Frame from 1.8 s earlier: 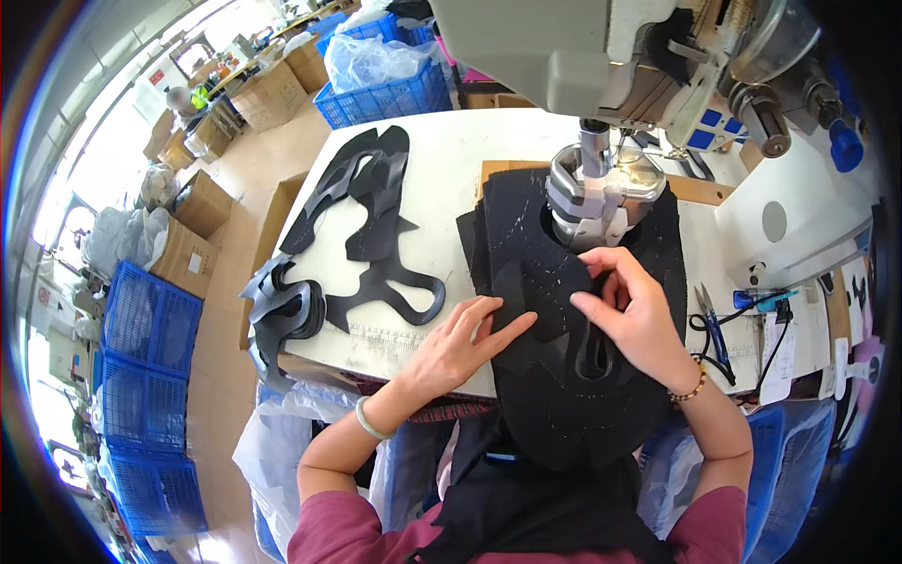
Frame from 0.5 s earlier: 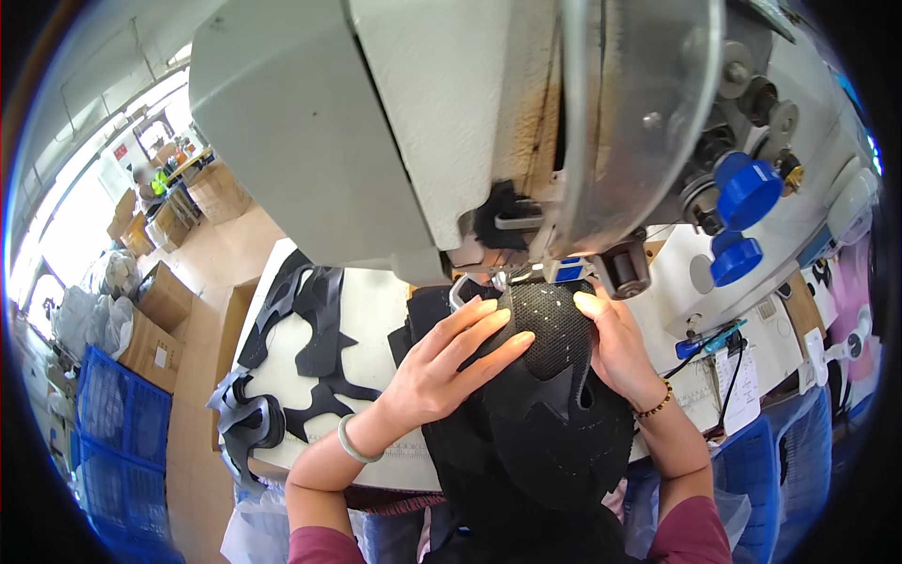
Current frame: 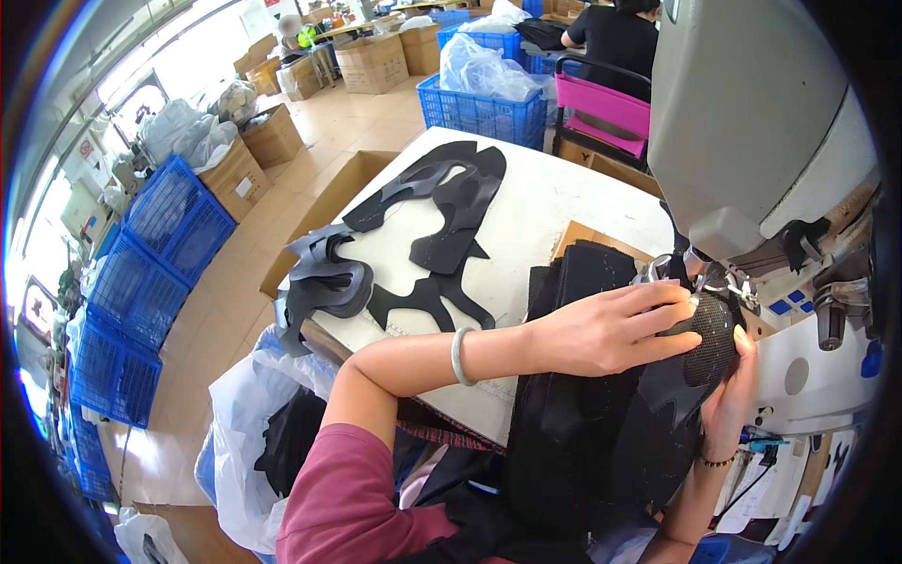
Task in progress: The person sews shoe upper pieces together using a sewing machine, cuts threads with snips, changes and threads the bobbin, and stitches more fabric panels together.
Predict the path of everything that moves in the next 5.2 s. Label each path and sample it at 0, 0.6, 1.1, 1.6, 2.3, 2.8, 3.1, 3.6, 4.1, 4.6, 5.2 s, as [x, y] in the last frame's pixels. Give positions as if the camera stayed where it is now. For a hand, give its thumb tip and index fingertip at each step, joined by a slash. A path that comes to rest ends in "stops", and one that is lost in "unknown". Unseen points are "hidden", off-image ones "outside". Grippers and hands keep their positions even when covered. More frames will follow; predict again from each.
black mesh shoe upper: [676, 395] [669, 387] [665, 381] [672, 385] [681, 397] [684, 396] [684, 391] [676, 377] [684, 380] [684, 361] [686, 340]
bunch of curled gray overlay pieces: [324, 282] [331, 279] [335, 275] [349, 281] stops
left hand: [645, 346]/[695, 334] [334, 243]/[304, 253] [354, 241]/[316, 246] [629, 384]/[667, 384] [643, 382]/[670, 384] [646, 357]/[679, 361] [649, 347]/[684, 343] [632, 324]/[680, 323] [662, 346]/[698, 330] [676, 348]/[695, 319] [660, 338]/[678, 323]
right hand: [743, 333]/[727, 316] [744, 331]/[728, 312] [736, 328]/[724, 312] [710, 368]/[705, 344] [698, 367]/[706, 349] [709, 352]/[713, 326] [716, 346]/[718, 317] [715, 339]/[719, 317] [720, 341]/[720, 318] [719, 349]/[715, 328] [706, 365]/[708, 339]

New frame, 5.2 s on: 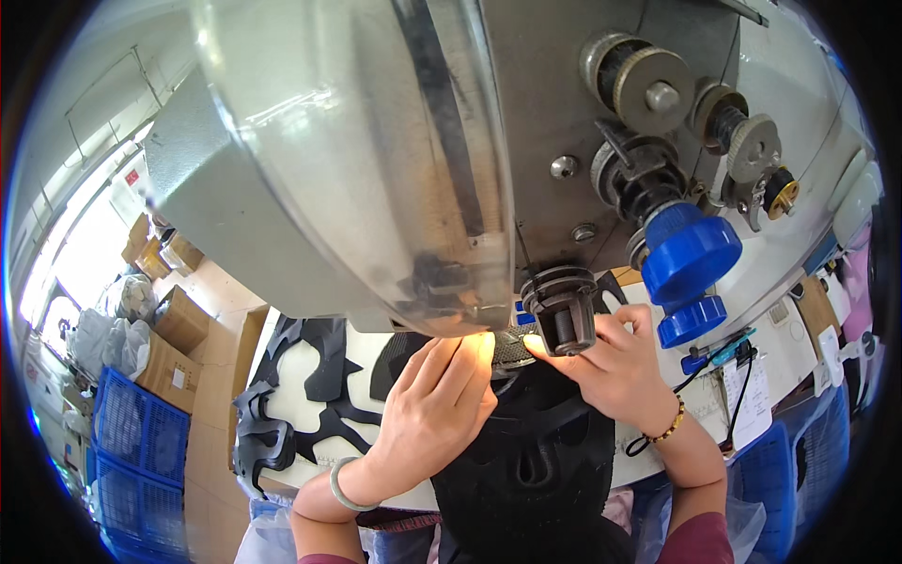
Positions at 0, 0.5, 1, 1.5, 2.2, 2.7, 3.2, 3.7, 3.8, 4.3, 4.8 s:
black mesh shoe upper: [514, 367] [509, 350] [508, 354] [511, 355] [504, 346] [503, 351] [492, 349] [509, 357] [513, 355] [532, 347] [537, 368]
left hand: [484, 381]/[484, 364] [455, 361]/[468, 332] [470, 344]/[459, 322] [471, 349]/[464, 323] [454, 388]/[477, 351] [463, 377]/[477, 339] [467, 385]/[497, 360] [471, 376]/[490, 350] [471, 375]/[490, 348] [487, 373]/[504, 341] [483, 365]/[504, 346]
right hand: [564, 366]/[541, 350] [535, 389]/[521, 367] [550, 369]/[531, 353] [540, 383]/[532, 352] [555, 366]/[534, 327] [566, 353]/[525, 325] [581, 353]/[522, 325] [579, 350]/[530, 328] [579, 352]/[528, 329] [548, 397]/[526, 358] [552, 362]/[541, 335]

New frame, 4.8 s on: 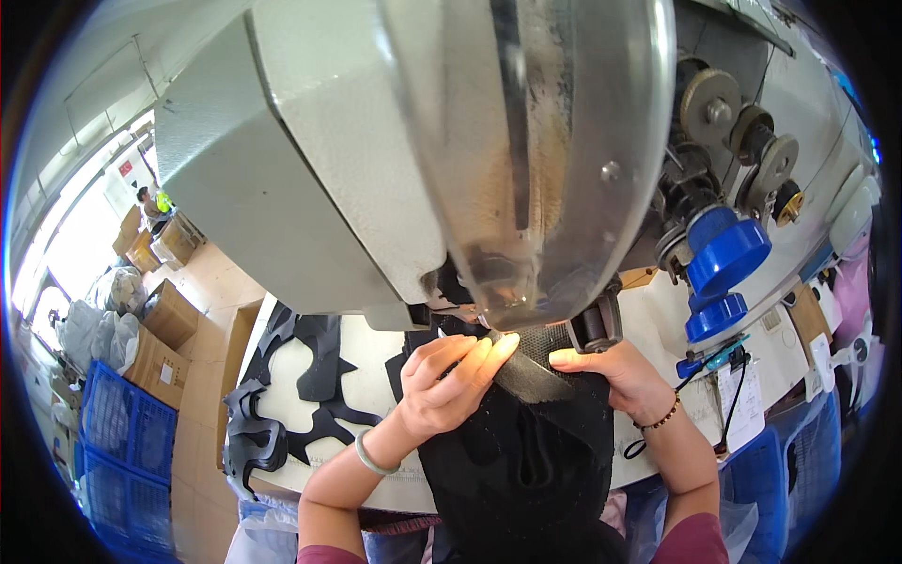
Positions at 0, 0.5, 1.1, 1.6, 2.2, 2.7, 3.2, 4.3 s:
black mesh shoe upper: [536, 369] [536, 371] [527, 371] [518, 379] [525, 369] [531, 369] [518, 443] [498, 435]
black cut-out overlay panel: [321, 395] [321, 395] [321, 395] [321, 395] [321, 395] [321, 395] [327, 399] [184, 428]
left hand: [485, 365]/[508, 346] [478, 376]/[502, 353] [480, 369]/[495, 364] [466, 366]/[489, 350] [455, 365]/[499, 345] [469, 368]/[506, 346] [327, 382]/[315, 380] [158, 370]/[188, 385]
right hand: [554, 363]/[542, 336] [540, 373]/[531, 359] [521, 394]/[512, 405] [515, 400]/[553, 413] [603, 270]/[594, 264] [645, 217]/[649, 223] [628, 510]/[626, 527] [511, 403]/[506, 370]

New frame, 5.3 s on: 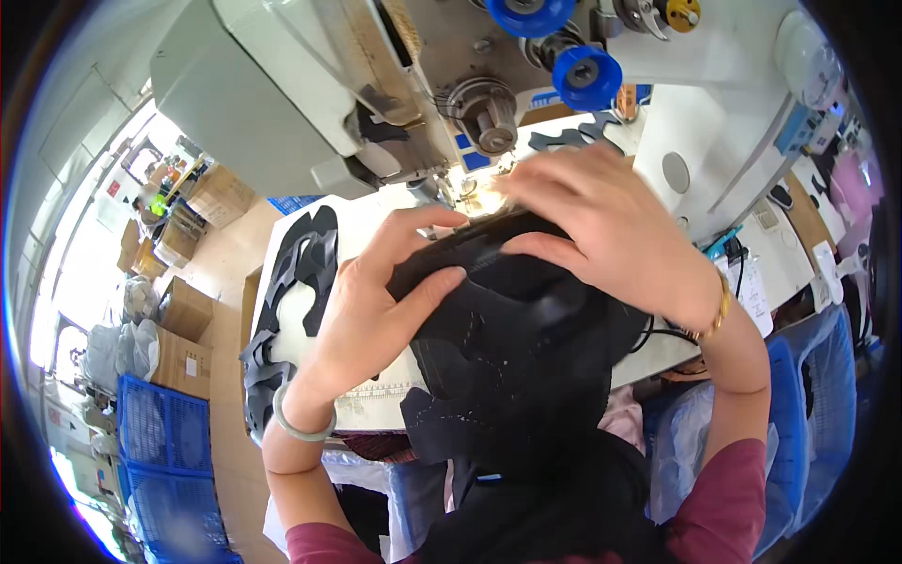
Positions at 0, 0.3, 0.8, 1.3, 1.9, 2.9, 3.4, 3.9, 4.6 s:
black mesh shoe upper: [514, 303] [521, 279] [520, 279] [516, 281] [530, 269] [529, 264] [528, 254] [505, 252] [508, 268]
black cut-out overlay panel: [486, 261] [517, 278] [499, 285] [493, 292] [518, 281] [499, 267] [498, 260] [481, 236] [491, 236]
left hand: [459, 289]/[450, 230] [465, 269]/[454, 236] [434, 270]/[419, 249] [431, 272]/[416, 251] [437, 263]/[423, 245] [451, 257]/[425, 229] [467, 261]/[416, 218] [453, 236]/[445, 226] [466, 245]/[455, 228]
right hand: [523, 236]/[528, 205] [531, 330]/[541, 337] [524, 312]/[538, 314] [515, 320]/[532, 320] [525, 315]/[560, 308] [508, 302]/[498, 287] [516, 296]/[518, 276] [511, 262]/[531, 245] [519, 271]/[538, 253]

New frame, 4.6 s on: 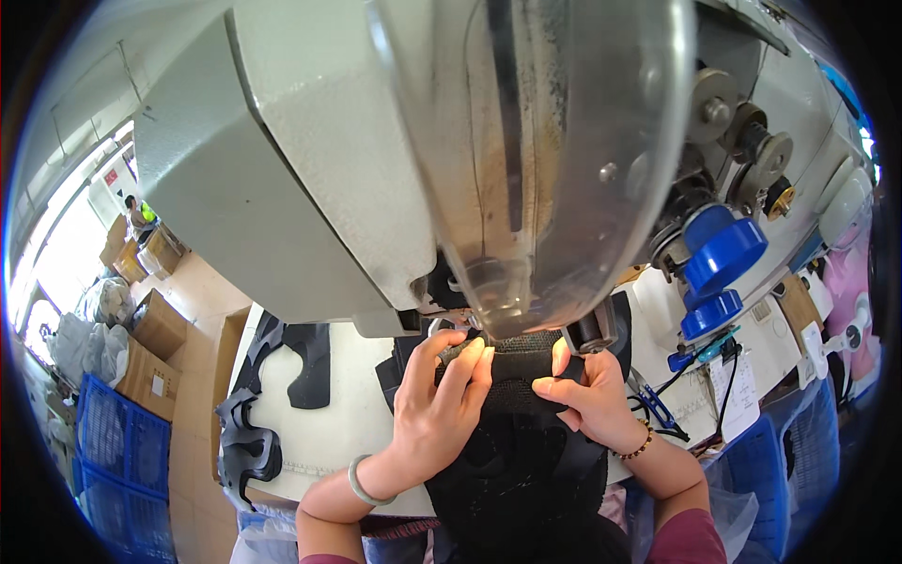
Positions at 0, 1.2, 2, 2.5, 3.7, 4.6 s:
black mesh shoe upper: [519, 378] [517, 380] [522, 400] [521, 421] [485, 443] [485, 443]
black cut-out overlay panel: [519, 364] [510, 348] [522, 385] [520, 405] [481, 429] [488, 423]
blue thread snips: [653, 402] [653, 402] hidden hidden [536, 387] [536, 363]
left hand: [483, 360]/[476, 346] [450, 345]/[448, 335] [466, 389]/[495, 356] [445, 406]/[490, 372] [428, 371]/[442, 384] [432, 404]/[425, 412]
right hand: [536, 390]/[556, 372] [532, 371]/[536, 356] [624, 371]/[628, 326] [722, 214]/[646, 192] [547, 412]/[558, 373] [571, 375]/[553, 355]

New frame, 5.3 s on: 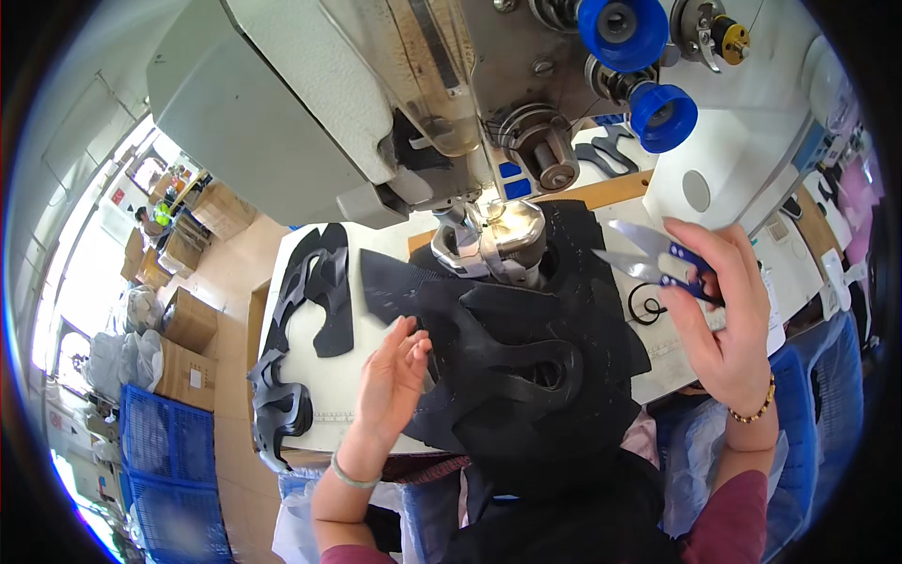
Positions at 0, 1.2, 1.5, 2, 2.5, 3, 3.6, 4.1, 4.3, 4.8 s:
black mesh shoe upper: [507, 360] [496, 386] stops
blue thread snips: [669, 264] [461, 324] [448, 320] [451, 296] [514, 308] [473, 266] [516, 295] [525, 296] [523, 298] [720, 315]
metal bobbin cover: [451, 250] [437, 253] [399, 285] [399, 285] [399, 285] [399, 285] [399, 285] [442, 249] [455, 252] [456, 249]
left hand: [399, 322]/[409, 325] [477, 274]/[454, 222] [366, 296]/[378, 252] [418, 226]/[437, 213] [463, 222]/[471, 207] [444, 198]/[459, 207] [476, 294]/[485, 279] [355, 224]/[404, 238] [422, 209]/[458, 204] [422, 291]/[415, 280]
right hand: [660, 298]/[675, 234] [455, 301]/[436, 341] [441, 295]/[425, 337] [457, 252]/[429, 287] [514, 324]/[485, 295] [492, 248]/[494, 243] [516, 278]/[479, 263] [525, 278]/[485, 274] [524, 278]/[483, 278] [719, 324]/[724, 289]

